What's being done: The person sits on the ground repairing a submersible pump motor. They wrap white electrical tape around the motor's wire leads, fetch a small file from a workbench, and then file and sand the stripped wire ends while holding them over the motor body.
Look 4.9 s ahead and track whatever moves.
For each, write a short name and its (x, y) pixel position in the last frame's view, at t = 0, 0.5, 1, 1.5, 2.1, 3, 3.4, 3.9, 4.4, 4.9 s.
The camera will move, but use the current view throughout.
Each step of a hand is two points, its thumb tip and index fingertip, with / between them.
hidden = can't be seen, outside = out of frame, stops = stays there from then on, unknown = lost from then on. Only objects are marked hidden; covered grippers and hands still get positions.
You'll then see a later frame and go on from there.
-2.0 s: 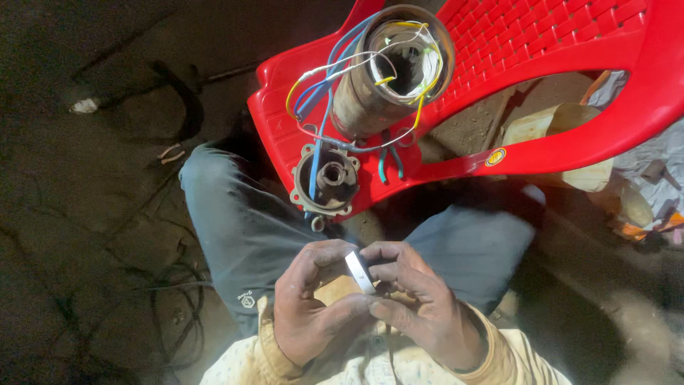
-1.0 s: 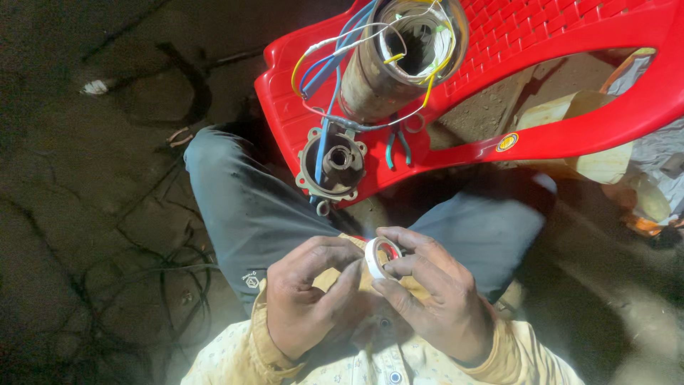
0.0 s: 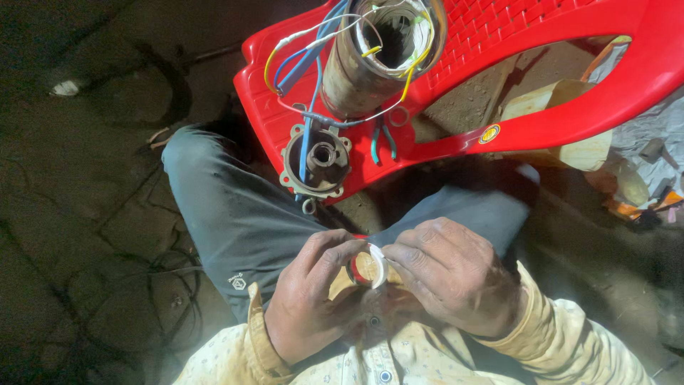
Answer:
white electrical tape roll: (370, 266) (376, 293) (366, 241) (393, 197) (563, 28) (378, 101) (399, 88) (407, 43) (402, 124) (390, 65)
yellow and white spliced wire lead: (329, 122) (329, 122) (329, 122) (335, 128) (381, 67) (386, 66) (396, 57) (408, 59) (400, 56) (401, 80)
left hand: (370, 290)/(362, 240) (371, 331)/(383, 274) (362, 267)/(352, 220) (292, 134)/(305, 106) (332, 107)/(350, 68) (355, 93)/(378, 63) (366, 101)/(390, 69) (369, 106)/(391, 55) (369, 123)/(394, 72) (397, 83)/(372, 66)
right hand: (399, 265)/(391, 241) (403, 279)/(398, 266) (371, 274)/(361, 253) (405, 221)/(390, 205) (615, 48)/(576, 27) (372, 124)/(369, 97) (407, 111)/(407, 73) (414, 78)/(424, 75) (427, 100)/(413, 54) (413, 112)/(413, 89)

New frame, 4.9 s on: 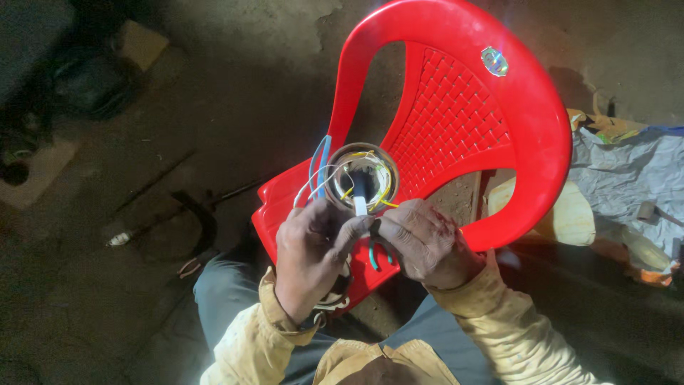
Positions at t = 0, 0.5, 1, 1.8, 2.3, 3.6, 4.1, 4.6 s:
white electrical tape roll: (360, 209) (379, 244) (363, 225) (353, 210) (375, 253) (368, 261) (352, 214) (364, 245)
yellow and white spliced wire lead: (369, 219) (365, 223) (367, 211) (365, 227) (361, 223) (362, 232) (365, 233) (365, 239)
left hand: (367, 220)/(348, 211) (368, 248)/(363, 232) (374, 266)/(344, 204) (372, 242)/(323, 201) (361, 239)/(353, 231) (356, 252)/(357, 230) (363, 232)/(342, 198) (362, 254)/(354, 240)
right hand: (387, 234)/(381, 221) (378, 243)/(374, 221) (397, 226)/(383, 214) (385, 226)/(384, 212) (376, 237)/(368, 214) (380, 245)/(375, 229) (396, 239)/(380, 224) (380, 257)/(369, 231)

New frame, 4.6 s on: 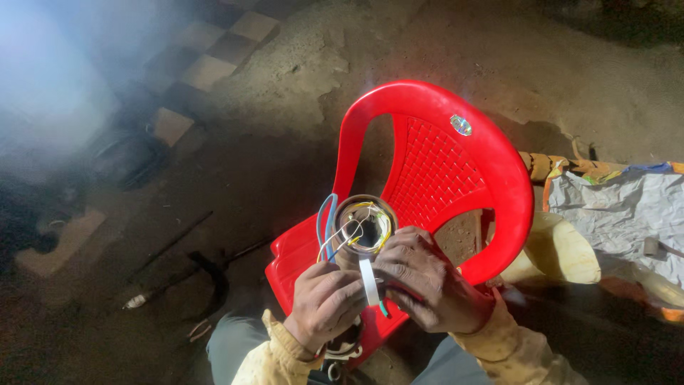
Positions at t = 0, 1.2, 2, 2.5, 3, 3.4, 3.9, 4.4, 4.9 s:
white electrical tape roll: (369, 282) (350, 255) (339, 248) (357, 284) (371, 284) (363, 299) (370, 281) (373, 250) (373, 258)
left hand: (368, 292)/(360, 278) (364, 271)/(345, 253) (358, 268)/(346, 264) (354, 288)/(349, 269) (348, 288)/(354, 271) (353, 287)/(346, 266) (349, 295)/(356, 263) (359, 291)/(362, 271) (363, 292)/(368, 277)
right hand: (384, 293)/(372, 267) (393, 275)/(381, 262) (385, 277)/(377, 266) (382, 275)/(375, 265) (389, 272)/(383, 263) (372, 317)/(366, 290) (371, 260)/(382, 265) (367, 265)/(376, 267) (369, 284)/(369, 264)

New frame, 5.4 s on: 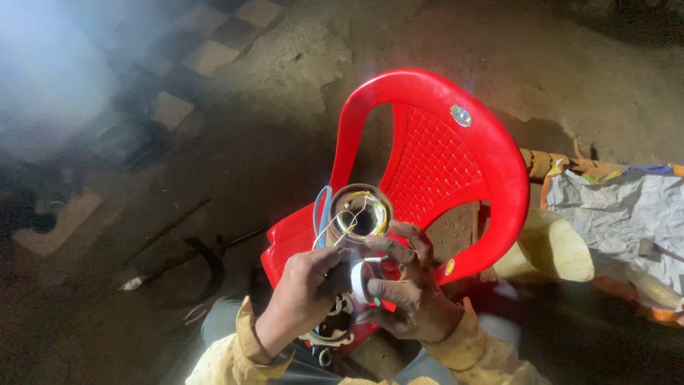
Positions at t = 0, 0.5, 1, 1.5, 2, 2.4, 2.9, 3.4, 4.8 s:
white electrical tape roll: (361, 282) (362, 269) (367, 248) (371, 238) (369, 268) (364, 265) (363, 253) (365, 230) (367, 229)
left hand: (349, 274)/(352, 260) (337, 275)/(352, 244) (345, 283)/(357, 255) (351, 281)/(362, 260) (347, 280)/(364, 258) (338, 281)/(356, 243) (345, 277)/(360, 250) stops
right hand: (360, 303)/(369, 283) (375, 252)/(382, 251) (364, 242)/(374, 250) (372, 254)/(375, 254) (369, 268)/(374, 249) (381, 246)/(385, 241) (363, 241)/(370, 256) (364, 256)/(372, 250) (363, 245)/(373, 248)

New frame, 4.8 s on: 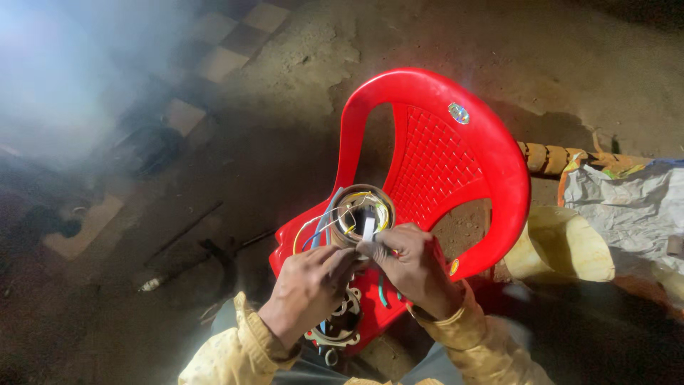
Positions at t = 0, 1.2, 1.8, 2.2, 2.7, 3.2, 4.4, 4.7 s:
white electrical tape roll: (368, 230) (365, 277) (370, 265) (401, 233) (400, 228) (398, 224) (375, 261) (382, 253)
yellow and white spliced wire lead: (360, 257) (358, 256) (363, 249) hidden hidden hidden (371, 244) (371, 254)
left hand: (353, 272)/(359, 254) (347, 267)/(357, 251) (345, 280)/(358, 250) (384, 254)/(388, 247) (387, 255)/(389, 233) (381, 250)/(380, 250) (348, 274)/(363, 244) (366, 269)/(368, 263)
right hand: (364, 246)/(374, 248) (370, 286)/(371, 273) (371, 243)/(377, 263) (385, 203)/(384, 199) (381, 194)/(381, 192) (392, 218)/(394, 217) (378, 242)/(381, 246) (378, 274)/(376, 248)

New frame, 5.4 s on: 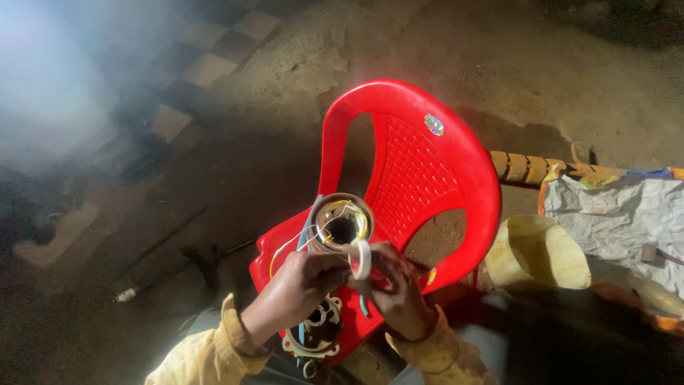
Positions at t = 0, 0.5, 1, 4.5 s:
white electrical tape roll: (359, 260) (351, 279) (352, 264) hidden
left hand: (344, 280)/(352, 269) (332, 276)/(345, 257) (329, 289)/(345, 256) (315, 258)/(321, 249)
right hand: (347, 281)/(350, 256) (362, 271)/(362, 264) (356, 247)/(359, 266) (312, 248)/(316, 242)

